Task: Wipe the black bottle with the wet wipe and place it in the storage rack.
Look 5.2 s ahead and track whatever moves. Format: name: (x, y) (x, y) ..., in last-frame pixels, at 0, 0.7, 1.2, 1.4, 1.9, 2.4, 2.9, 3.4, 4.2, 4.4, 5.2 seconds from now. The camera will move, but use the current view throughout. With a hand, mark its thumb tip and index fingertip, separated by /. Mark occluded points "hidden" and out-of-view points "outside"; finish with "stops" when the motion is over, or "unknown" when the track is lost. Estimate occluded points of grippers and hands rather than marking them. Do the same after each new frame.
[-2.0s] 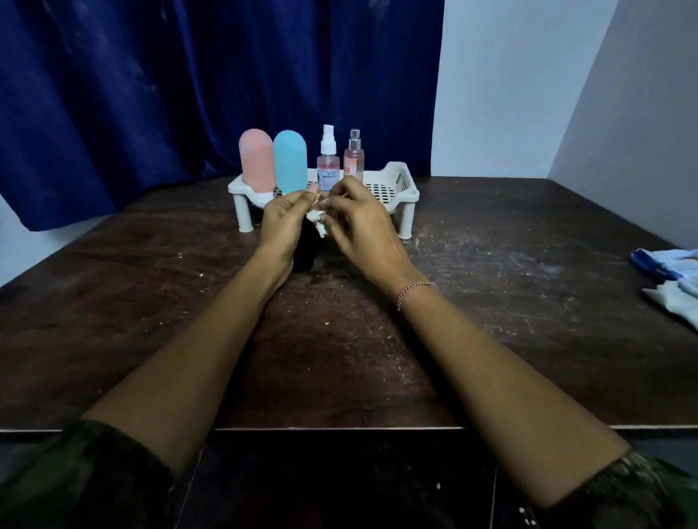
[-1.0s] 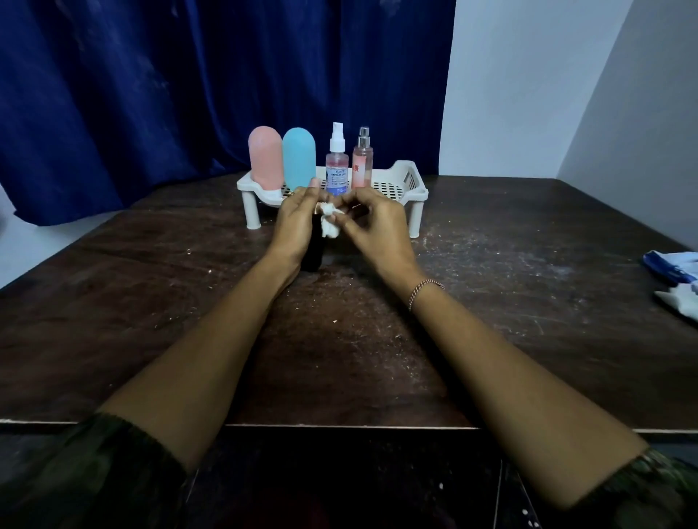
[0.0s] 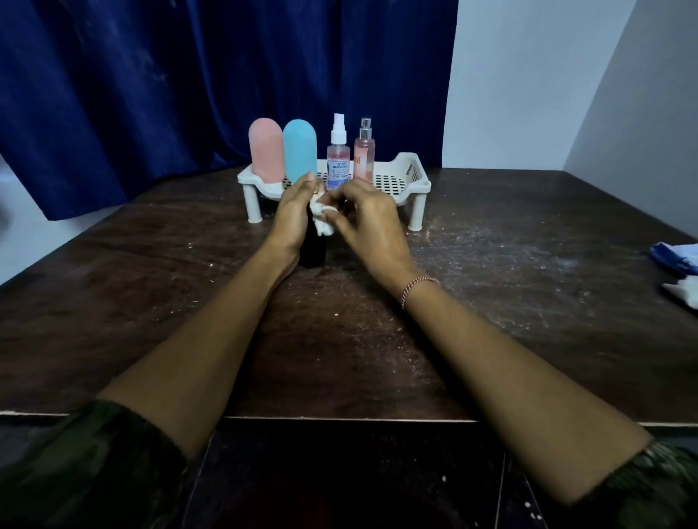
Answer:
black spray bottle with gold top: (313, 233) (312, 232) (309, 228) (310, 233) (303, 223) (285, 211) (288, 209) (296, 199) (315, 211) (319, 212) (337, 217)
crumpled white wet wipe: (322, 216) (324, 225) (317, 248) (324, 225) (309, 243) (294, 218) (306, 218) (307, 207) (321, 179) (321, 190) hidden
left hand: (312, 175)/(322, 194) (316, 174)/(331, 196) (318, 171)/(312, 193) (320, 172)/(320, 198) (313, 166)/(321, 191) (276, 164)/(285, 175) (273, 173)/(288, 180) (290, 182)/(303, 184) (305, 172)/(318, 189) (305, 171)/(314, 187) (340, 178)/(336, 175)
right hand: (323, 214)/(328, 205) (326, 220)/(326, 209) (319, 243)/(318, 235) (325, 221)/(328, 214) (312, 238)/(313, 226) (300, 219)/(296, 203) (292, 237)/(309, 214) (296, 220)/(305, 203) (331, 190)/(321, 168) (337, 198)/(325, 182) (342, 198)/(347, 219)

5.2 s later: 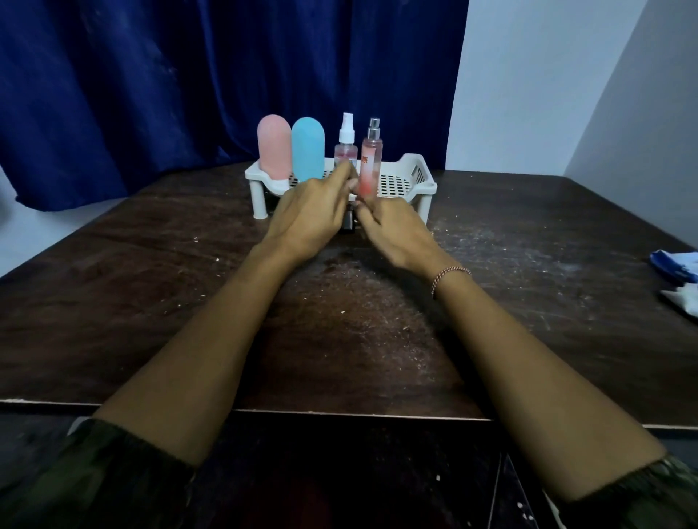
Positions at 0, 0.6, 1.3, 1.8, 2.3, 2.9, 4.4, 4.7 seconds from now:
black spray bottle with gold top: (348, 218) (353, 219) (333, 197) (332, 210) (340, 220) (328, 185) (404, 168) (400, 170)
crumpled white wet wipe: hidden hidden (358, 177) (366, 185) (376, 209) (339, 223) (353, 267) (353, 267)
left hand: (353, 180)/(348, 177) (359, 179)/(353, 172) (324, 153)/(327, 175) (338, 164)/(335, 186) (353, 173)/(344, 195) (304, 144)/(340, 172) (387, 162)/(393, 166) (388, 164)/(394, 172)
right hand: (354, 199)/(357, 220) (360, 192)/(348, 208) (352, 185)/(364, 167) (364, 171)/(354, 179) (368, 191)/(358, 195) (327, 233)/(336, 215) (398, 180)/(404, 161) (392, 182)/(402, 168)

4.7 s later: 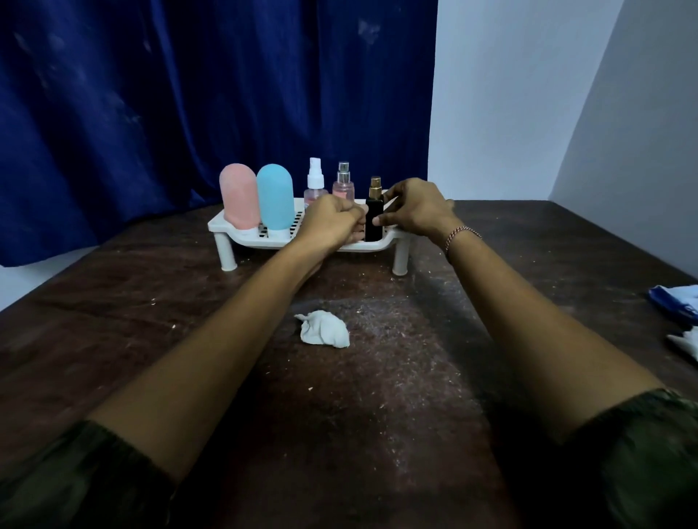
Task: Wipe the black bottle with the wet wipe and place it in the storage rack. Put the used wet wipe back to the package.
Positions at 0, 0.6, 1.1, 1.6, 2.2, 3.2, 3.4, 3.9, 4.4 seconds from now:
crumpled white wet wipe: (324, 329) (324, 329) (324, 329) (340, 315) (429, 332) (607, 338) (697, 358) outside outside
left hand: (361, 209)/(369, 216) (348, 213)/(358, 221) (321, 273)/(326, 269) (329, 335)/(330, 303) (424, 342)/(423, 319) (583, 346)/(582, 336) (667, 326)/(689, 332) (697, 366)/outside outside
right hand: (368, 225)/(378, 209) (392, 184)/(401, 156) (332, 305)/(339, 296) (360, 316)/(357, 314) (450, 345)/(437, 350) (660, 330)/(663, 339) outside outside outside

